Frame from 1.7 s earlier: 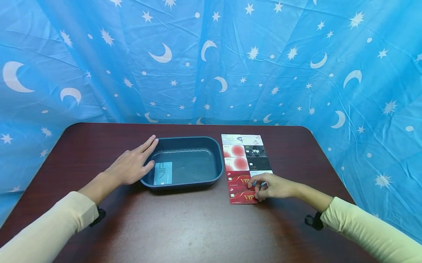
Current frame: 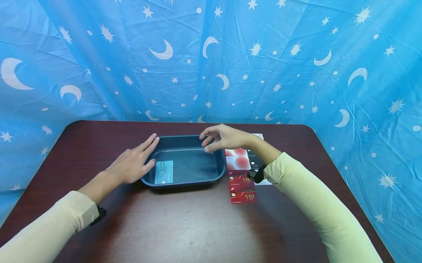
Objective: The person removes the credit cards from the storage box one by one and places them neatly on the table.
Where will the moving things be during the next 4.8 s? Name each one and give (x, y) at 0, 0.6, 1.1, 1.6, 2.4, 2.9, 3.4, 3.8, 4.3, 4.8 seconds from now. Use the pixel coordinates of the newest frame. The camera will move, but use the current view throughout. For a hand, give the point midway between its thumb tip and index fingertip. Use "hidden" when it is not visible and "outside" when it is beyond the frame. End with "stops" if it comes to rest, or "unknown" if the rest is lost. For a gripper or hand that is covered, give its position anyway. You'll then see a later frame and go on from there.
teal VIP card: (164, 172) (164, 172) (164, 172) (164, 172) (164, 172) (164, 173) (165, 171) (166, 171) (177, 169) (199, 166)
right hand: (198, 146) (176, 151) (164, 155) (157, 156) (159, 159) (158, 161) (159, 159) (160, 160) (172, 163) (199, 157)

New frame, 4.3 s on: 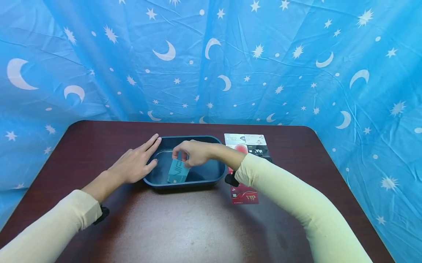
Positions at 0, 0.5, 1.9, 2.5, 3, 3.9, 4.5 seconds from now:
teal VIP card: (179, 169) (201, 166) (265, 179) (274, 190) (273, 193) (271, 194) (270, 195)
right hand: (174, 163) (201, 158) (274, 179) (281, 189) (276, 191) stops

